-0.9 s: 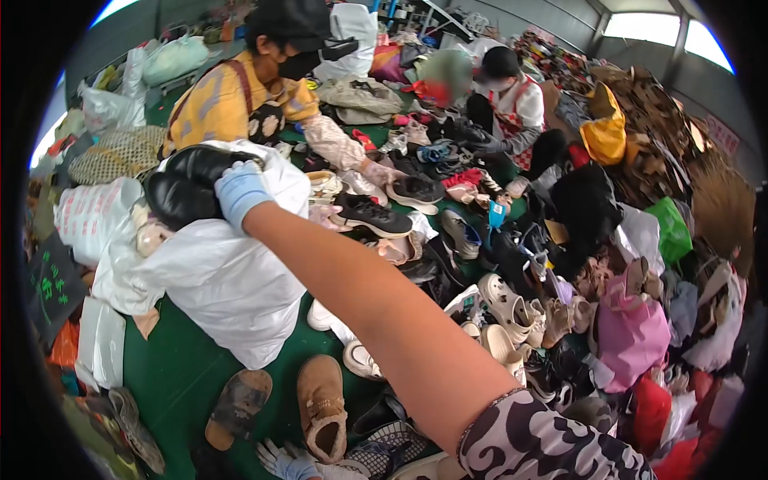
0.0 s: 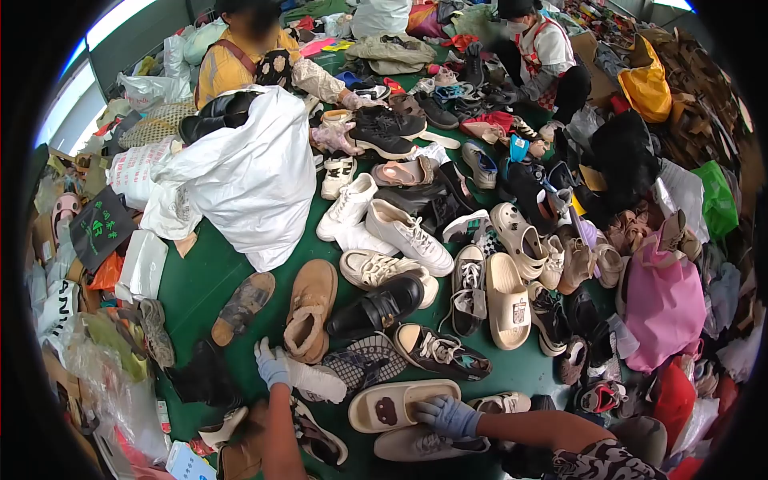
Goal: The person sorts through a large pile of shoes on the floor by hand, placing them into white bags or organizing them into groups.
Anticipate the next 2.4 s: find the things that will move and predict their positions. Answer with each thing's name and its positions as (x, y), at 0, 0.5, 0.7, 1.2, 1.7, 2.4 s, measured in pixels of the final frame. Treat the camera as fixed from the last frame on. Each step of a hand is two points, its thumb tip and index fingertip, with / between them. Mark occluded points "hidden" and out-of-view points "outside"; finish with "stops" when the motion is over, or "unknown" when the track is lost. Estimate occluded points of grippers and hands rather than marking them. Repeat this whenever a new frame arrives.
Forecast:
black and pink sneaker with white sole: (317, 434) (317, 434) (317, 434) (312, 416) (298, 422) (374, 286)
left hand: (278, 351)/(266, 341) (305, 449)/(284, 448) (318, 455)/(299, 455) (326, 430)/(299, 423) (294, 445)/(276, 432) (351, 292)/(341, 277)
right hand: (431, 424)/(415, 415) (428, 424)/(414, 415) (427, 423)/(414, 416) (431, 416)/(420, 407) (466, 401)/(448, 395) (475, 358)/(465, 349)

